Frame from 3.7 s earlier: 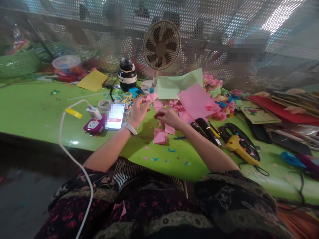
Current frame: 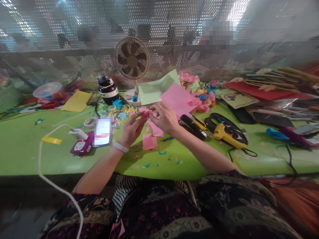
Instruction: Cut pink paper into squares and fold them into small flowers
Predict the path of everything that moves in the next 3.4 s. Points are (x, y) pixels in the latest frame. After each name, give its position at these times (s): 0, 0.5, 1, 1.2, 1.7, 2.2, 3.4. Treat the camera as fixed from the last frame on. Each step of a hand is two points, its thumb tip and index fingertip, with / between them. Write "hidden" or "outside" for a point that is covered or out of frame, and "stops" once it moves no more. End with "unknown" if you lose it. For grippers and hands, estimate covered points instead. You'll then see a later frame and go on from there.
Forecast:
folded pink paper flower: (147, 114) (145, 110) (145, 112) (145, 112) (167, 94) hidden hidden
left hand: (145, 121)/(147, 119) (140, 117)/(143, 114) (137, 119)/(143, 116) (139, 120)/(145, 116) (138, 120)/(142, 112) (140, 120)/(143, 113) (139, 120)/(141, 116)
right hand: (150, 113)/(149, 111) (153, 112)/(152, 109) (151, 113)/(150, 112) (151, 116)/(150, 116) (170, 97)/(174, 82) (201, 75)/(208, 67) (143, 138)/(149, 141)

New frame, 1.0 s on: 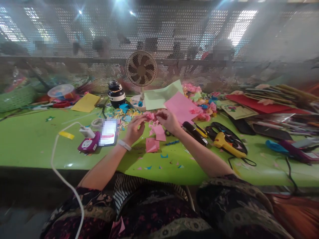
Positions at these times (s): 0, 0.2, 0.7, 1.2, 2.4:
folded pink paper flower: (150, 116) (150, 116) (171, 101) hidden hidden
right hand: (156, 117)/(155, 116) (155, 121)/(154, 120) (174, 104)/(178, 91) (203, 87)/(210, 80) (147, 141)/(152, 144)

